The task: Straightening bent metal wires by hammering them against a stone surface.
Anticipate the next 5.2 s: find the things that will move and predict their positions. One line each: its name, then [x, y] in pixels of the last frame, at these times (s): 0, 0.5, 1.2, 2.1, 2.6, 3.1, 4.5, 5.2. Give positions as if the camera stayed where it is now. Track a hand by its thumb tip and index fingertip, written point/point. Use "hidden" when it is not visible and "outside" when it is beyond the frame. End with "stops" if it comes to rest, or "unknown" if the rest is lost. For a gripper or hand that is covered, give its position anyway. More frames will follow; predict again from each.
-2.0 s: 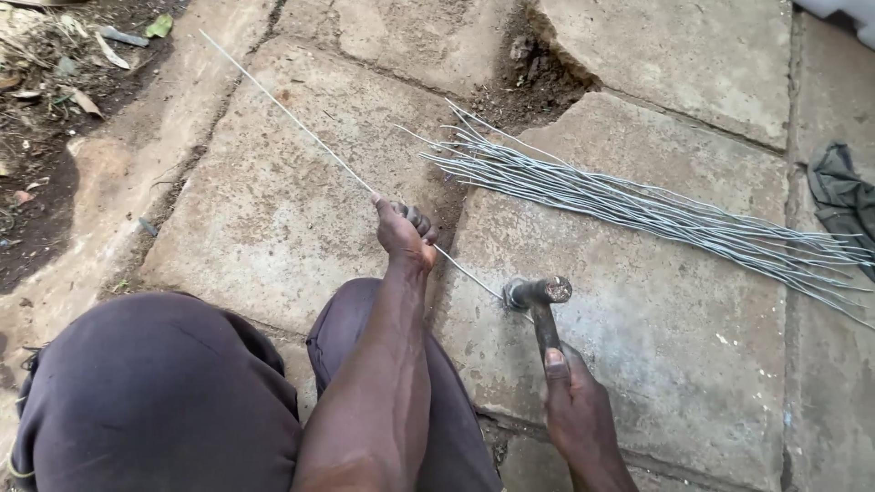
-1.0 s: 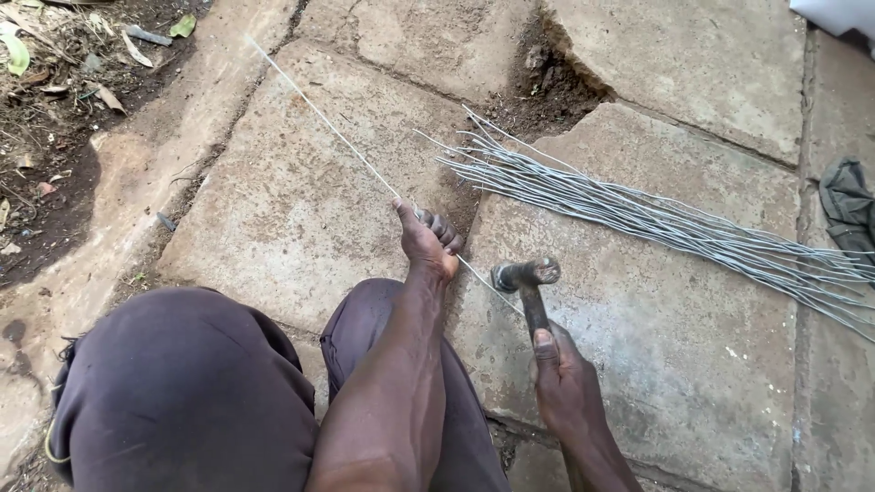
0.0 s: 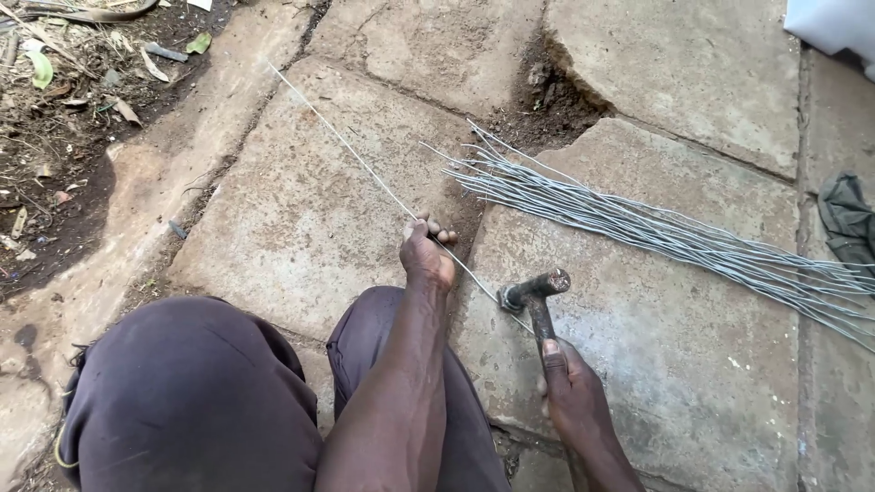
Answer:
metal hammer with bolt-shaped head: [543, 325] [535, 329] [562, 331] [553, 349] [571, 355] [625, 377] [606, 375] [646, 382]
thin silver wire: [422, 227] [423, 233] [403, 234] [388, 233] [379, 226] [369, 222] [369, 230] [354, 231]
left hand: [423, 221]/[424, 208] [419, 224]/[413, 213] [397, 227]/[402, 212] [389, 232]/[394, 217] [383, 229]/[385, 212] [375, 226]/[376, 209] [383, 227]/[385, 211] [362, 238]/[380, 234]
right hand: [550, 349]/[543, 338] [543, 348]/[539, 332] [571, 353]/[566, 338] [562, 371]/[558, 352] [581, 378]/[576, 356] [633, 398]/[625, 379] [610, 397]/[611, 378] [654, 409]/[648, 396]

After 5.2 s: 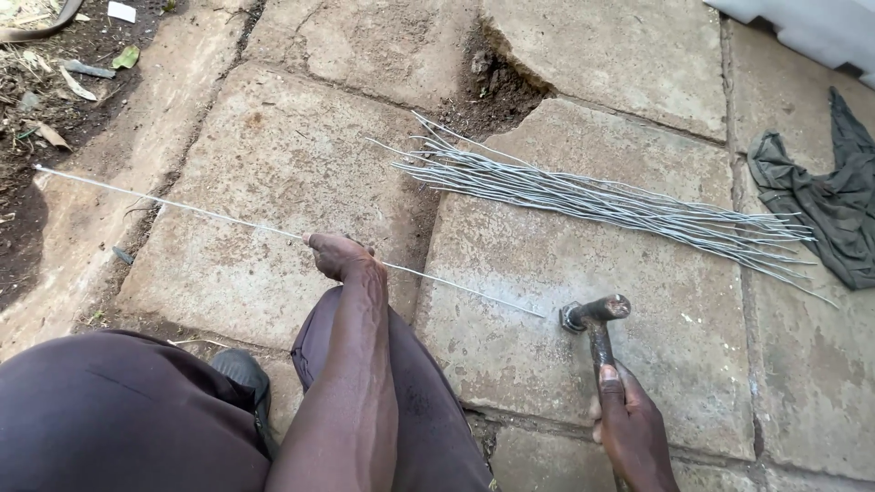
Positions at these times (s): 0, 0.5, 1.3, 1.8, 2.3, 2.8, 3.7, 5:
metal hammer with bolt-shaped head: [602, 351] [568, 353] [553, 349] [549, 348] [547, 350] [536, 349] [566, 355] [565, 349]
thin silver wire: [305, 238] [313, 238] [314, 222] [334, 215] [330, 214] [332, 213] [343, 215] [346, 214]
left hand: [314, 244]/[332, 238] [323, 246]/[334, 217] [329, 233]/[334, 218] [376, 237]/[377, 228] [379, 236]/[379, 232] [379, 236]/[374, 231] [382, 234]/[379, 233] [381, 225]/[378, 229]
right hand: [610, 375]/[605, 364] [575, 379]/[570, 361] [558, 373]/[556, 356] [556, 371]/[551, 357] [553, 372]/[552, 356] [541, 373]/[536, 359] [571, 380]/[566, 362] [568, 375]/[563, 360]

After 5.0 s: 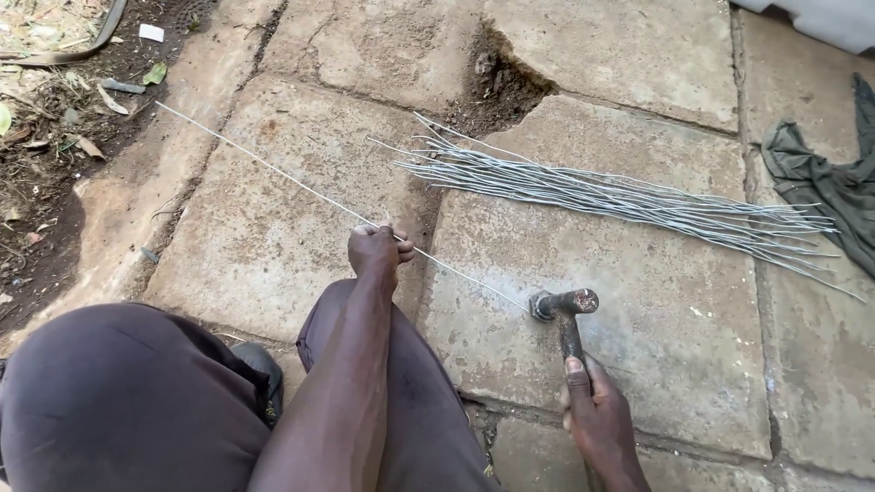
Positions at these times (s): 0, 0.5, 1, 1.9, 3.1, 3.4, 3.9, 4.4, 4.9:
metal hammer with bolt-shaped head: [571, 342] [567, 339] [534, 311] [542, 322] [531, 327] [559, 342] [579, 356] [575, 365] [551, 346]
right hand: [573, 367]/[570, 354] [569, 361]/[568, 346] [535, 330]/[535, 317] [545, 344]/[543, 325] [536, 349]/[538, 324] [562, 367]/[563, 339] [581, 379]/[580, 362] [580, 389]/[578, 371] [557, 369]/[557, 346]

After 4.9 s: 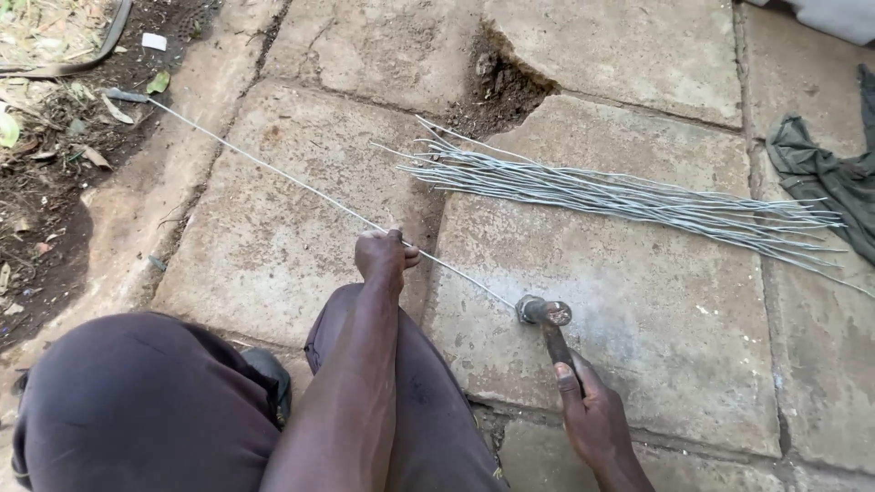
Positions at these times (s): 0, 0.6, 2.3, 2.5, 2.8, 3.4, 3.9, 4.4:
metal hammer with bolt-shaped head: [558, 348] [509, 307] [624, 330] stops
thin silver wire: [355, 215] [360, 214] [818, 377] hidden hidden hidden hidden hidden
left hand: [396, 231]/[395, 238] [398, 230]/[395, 236] [674, 367]/[677, 367] [603, 299]/[602, 300] [568, 311]/[566, 309] [562, 275]/[561, 259] [600, 163]/[598, 157] [588, 149]/[581, 156]
right hand: [563, 373]/[564, 350] [516, 325]/[515, 304] [822, 370]/[807, 357] outside outside [630, 337]/[676, 300] [604, 327]/[627, 307] [589, 332]/[612, 315]

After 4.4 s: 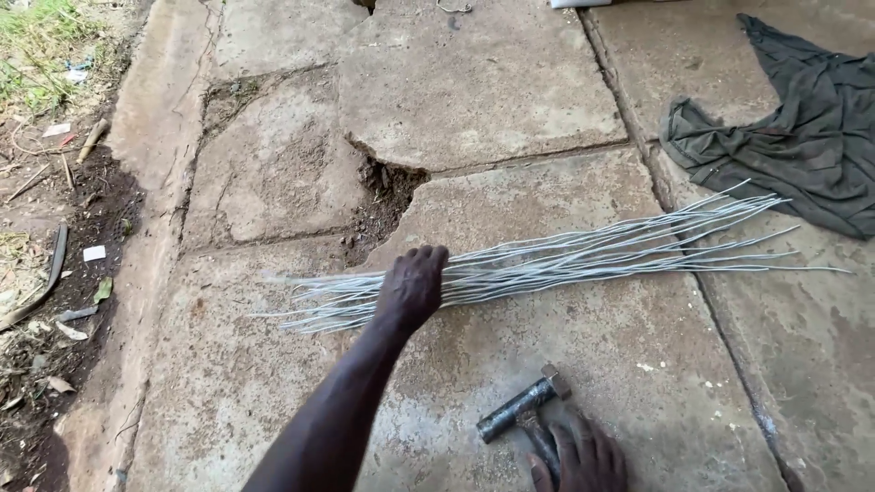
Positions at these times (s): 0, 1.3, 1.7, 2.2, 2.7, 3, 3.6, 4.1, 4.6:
metal hammer with bolt-shaped head: [543, 441] [543, 441] [543, 441] [543, 441] [543, 441] [543, 441] [597, 457] outside outside
thin silver wire: hidden [438, 306] [440, 306] [382, 462] [384, 473] [358, 471] outside outside [228, 476]
curved silver wire: hidden [497, 272] [479, 262] stops
left hand: [439, 262]/[439, 268] [452, 308]/[429, 328] [442, 309]/[441, 284] [303, 484]/[302, 478] outside/[370, 457] [390, 469]/[393, 463] outside/[393, 488] [292, 484]/outside [294, 468]/[283, 486]
right hand: [531, 459]/[556, 427] [546, 467]/[565, 431] [543, 470]/[560, 435] [551, 477]/[569, 442] [543, 473]/[564, 434] [533, 467]/[559, 431] [582, 489]/[616, 456] outside outside

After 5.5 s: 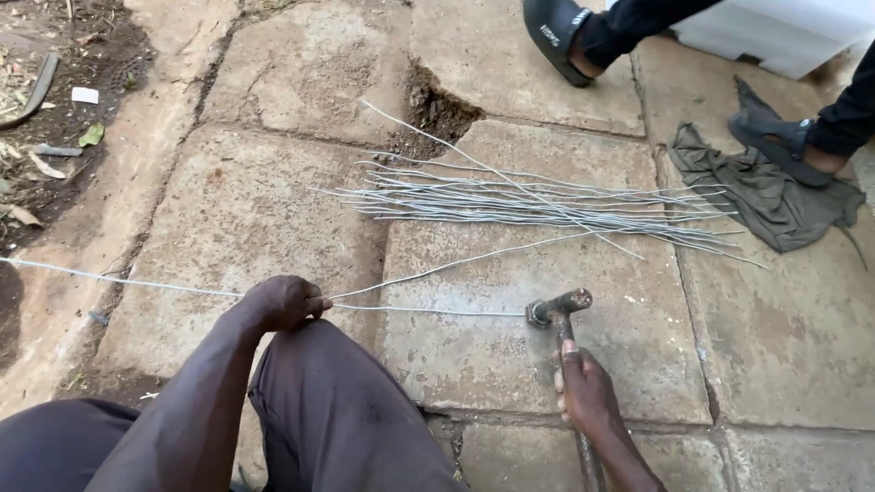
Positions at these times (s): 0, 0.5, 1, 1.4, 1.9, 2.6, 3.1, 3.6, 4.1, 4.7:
metal hammer with bolt-shaped head: [567, 344] [556, 338] [527, 331] [527, 338] [510, 334] [502, 335] [508, 329] [504, 327] [499, 325] [494, 328]
thin silver wire: [260, 298] [257, 293] [265, 296] [282, 295] [289, 299] [311, 302] [315, 305] [323, 299] [304, 304] [294, 304]
left hand: [325, 304]/[311, 319] [328, 302]/[314, 315] [334, 304]/[315, 320] [329, 305]/[325, 307] [335, 306]/[330, 311] [340, 310]/[338, 311] [350, 312]/[347, 311] stops
right hand: [571, 346]/[554, 360] [562, 343]/[543, 354] [533, 340]/[522, 349] [530, 343]/[515, 355] [515, 345]/[514, 354] [506, 347]/[504, 362] [513, 344]/[505, 351] [506, 339]/[499, 352] [501, 335]/[497, 350] [495, 338]/[496, 358]

